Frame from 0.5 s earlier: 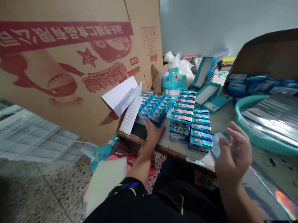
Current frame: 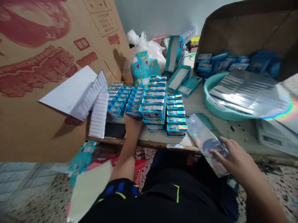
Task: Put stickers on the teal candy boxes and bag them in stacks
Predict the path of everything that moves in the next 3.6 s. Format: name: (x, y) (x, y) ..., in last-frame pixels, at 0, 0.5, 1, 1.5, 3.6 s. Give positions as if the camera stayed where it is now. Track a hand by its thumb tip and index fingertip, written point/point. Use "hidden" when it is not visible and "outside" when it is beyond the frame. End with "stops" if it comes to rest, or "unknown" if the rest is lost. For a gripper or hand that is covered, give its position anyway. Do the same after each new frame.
row of teal candy boxes: (136, 103) (129, 108) (99, 85) (196, 110) (191, 112)
folded holographic sticker sheet: (206, 142) (208, 142) (207, 142) (240, 155) (240, 155)
left hand: (145, 119)/(127, 112) (132, 117)/(119, 115) (119, 118)/(83, 111) (194, 137)/(171, 119) (185, 104)/(191, 88)
right hand: (212, 149)/(218, 139) (214, 150)/(216, 141) (212, 147)/(216, 138) (210, 112)/(194, 101) (214, 119)/(201, 118)

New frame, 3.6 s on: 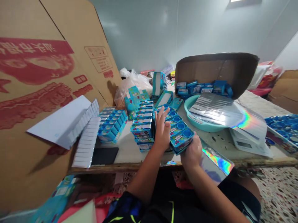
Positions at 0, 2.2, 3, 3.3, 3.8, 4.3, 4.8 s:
row of teal candy boxes: (175, 128) (164, 118) stops
folded holographic sticker sheet: (215, 161) (201, 148) (220, 156) (213, 163) (218, 169) (212, 143) (211, 145)
holographic sticker strip: hidden hidden hidden hidden hidden (211, 159) (174, 137)
right hand: (195, 131)/(186, 132) (212, 165)/(219, 146) (232, 166)/(230, 156) (214, 157)/(211, 160) (216, 156)/(214, 162) (229, 145)/(224, 146) (200, 125)/(192, 121)

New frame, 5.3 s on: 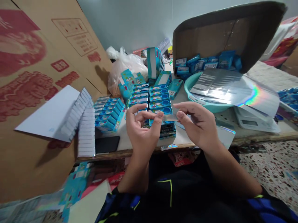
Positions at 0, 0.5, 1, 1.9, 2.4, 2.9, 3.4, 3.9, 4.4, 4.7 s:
folded holographic sticker sheet: (217, 132) (217, 132) (217, 132) (208, 129) (208, 134) (208, 133) (209, 131) (214, 128) (221, 124) (216, 125)
left hand: (162, 112)/(149, 106) (162, 115)/(161, 109) (156, 124)/(161, 117) (201, 133)/(202, 119) (205, 139)/(201, 125) (204, 139)/(203, 130) (202, 135)/(202, 125) (209, 143)/(208, 124) (200, 134)/(210, 129) (200, 137)/(209, 136)
right hand: (177, 113)/(170, 109) (175, 115)/(173, 113) (179, 121)/(175, 110) (212, 140)/(215, 135) (211, 144)/(217, 137) (213, 144)/(217, 137) (196, 147)/(206, 129) (220, 143)/(214, 132) (224, 158)/(235, 124) (227, 172)/(235, 124)

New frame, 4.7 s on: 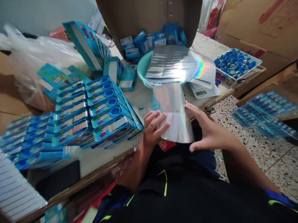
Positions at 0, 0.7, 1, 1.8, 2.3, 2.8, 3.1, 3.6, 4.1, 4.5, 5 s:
folded holographic sticker sheet: (172, 113) (170, 103) (165, 107) (164, 114) (174, 117) (181, 122) (176, 111) (163, 132) stops
holographic sticker strip: hidden hidden hidden hidden hidden hidden (178, 133) (107, 134) (106, 113) (116, 122) (106, 118)
left hand: (164, 128)/(170, 125) (180, 138)/(156, 99) unknown
right hand: (191, 152)/(187, 106) (169, 143)/(179, 100) (169, 133)/(173, 106) (170, 135)/(158, 126) (183, 120)/(177, 118) (186, 122)/(182, 122) (182, 109)/(178, 109) (148, 108)/(141, 97) (114, 114)/(108, 111) (118, 116)/(117, 112) (118, 109)/(115, 107)

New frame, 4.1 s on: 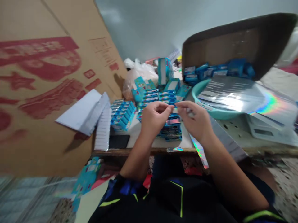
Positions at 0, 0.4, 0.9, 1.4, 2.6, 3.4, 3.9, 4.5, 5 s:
folded holographic sticker sheet: (219, 142) (219, 142) (219, 142) (219, 142) (210, 133) (204, 137) (205, 136) (197, 138) (197, 138)
holographic sticker strip: (174, 107) (174, 116) (171, 110) stops
holographic sticker strip: hidden hidden hidden hidden hidden hidden hidden (180, 101) (173, 99)
left hand: (174, 106)/(171, 109) (172, 113)/(172, 104) (168, 107)/(170, 102) (170, 108)/(170, 103) (202, 152)/(211, 151) (206, 139)/(214, 132) (204, 144)/(209, 140) (176, 102)/(172, 101) (174, 99)/(170, 102)
right hand: (178, 109)/(174, 106) (178, 112)/(176, 110) (179, 108)/(178, 105) (182, 108)/(184, 106) (223, 131)/(227, 122) (205, 167)/(203, 152) (211, 159)/(205, 153) (192, 112)/(191, 98) (175, 96)/(177, 96)

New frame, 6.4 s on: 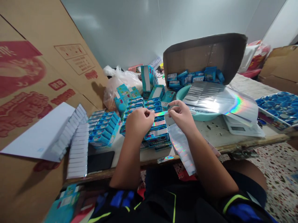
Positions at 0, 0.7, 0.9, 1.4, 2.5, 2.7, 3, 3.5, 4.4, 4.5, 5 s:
folded holographic sticker sheet: (185, 146) (185, 146) (185, 146) (189, 142) (199, 143) (197, 141) (195, 141) (194, 141) (195, 140) (196, 136) (195, 139)
holographic sticker strip: hidden hidden hidden hidden hidden hidden hidden hidden (200, 150) (187, 137) (159, 101)
left hand: (154, 112)/(152, 119) (155, 125)/(153, 127) (156, 132)/(158, 127) (190, 165)/(186, 164) (199, 149)/(205, 145) (199, 152)/(204, 144) (202, 145)/(207, 139) (201, 146)/(203, 140) (200, 154)/(202, 152) (184, 137)/(185, 134) (156, 97)/(146, 93)
right hand: (170, 112)/(169, 107) (164, 118)/(165, 111) (173, 122)/(171, 113) (197, 142)/(196, 135) (218, 152)/(215, 148) (217, 150)/(214, 146) (216, 149)/(212, 147) (214, 149)/(212, 147) (212, 135)/(210, 133) (207, 127)/(203, 125) (159, 103)/(157, 94)

